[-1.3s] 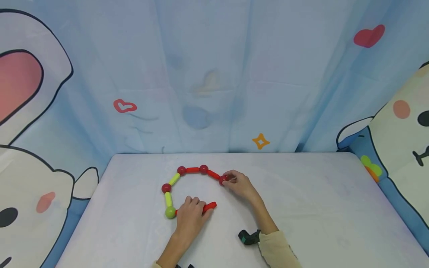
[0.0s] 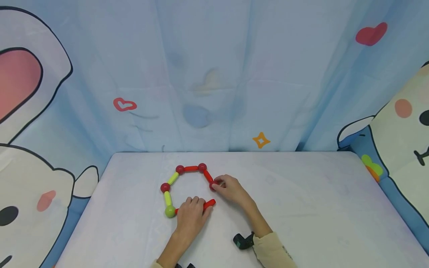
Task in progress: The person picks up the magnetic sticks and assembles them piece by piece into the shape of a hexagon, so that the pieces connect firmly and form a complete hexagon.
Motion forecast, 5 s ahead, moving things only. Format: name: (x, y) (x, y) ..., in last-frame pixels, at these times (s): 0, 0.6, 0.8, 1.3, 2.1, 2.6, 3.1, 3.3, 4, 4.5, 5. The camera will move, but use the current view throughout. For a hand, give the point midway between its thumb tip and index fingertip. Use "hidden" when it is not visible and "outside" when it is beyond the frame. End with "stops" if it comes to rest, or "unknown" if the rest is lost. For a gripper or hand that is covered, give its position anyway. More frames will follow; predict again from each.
magnetic stick and ball assembly: (189, 190) (188, 190) (188, 191) (188, 191) (188, 191) (187, 192) (198, 190) (201, 189) (207, 184) stops
left hand: (220, 204) (218, 202) (218, 201) (217, 200) (216, 200) (181, 186) (190, 190) (195, 189) (201, 184) (202, 181) (202, 180)
right hand: (225, 182) (224, 183) (224, 182) (224, 183) (222, 186) (221, 186) (230, 181) (233, 179) (239, 177) (238, 174) (237, 178)

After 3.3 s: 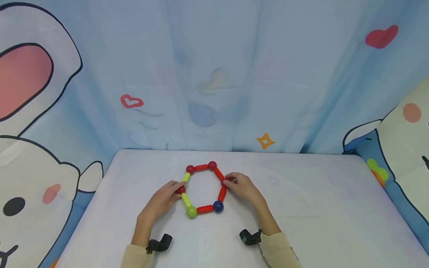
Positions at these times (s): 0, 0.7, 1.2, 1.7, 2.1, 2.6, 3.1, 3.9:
magnetic stick and ball assembly: (203, 188) (209, 184) (210, 183) stops
left hand: (197, 188) (203, 183) (204, 180) (204, 180) (204, 178) stops

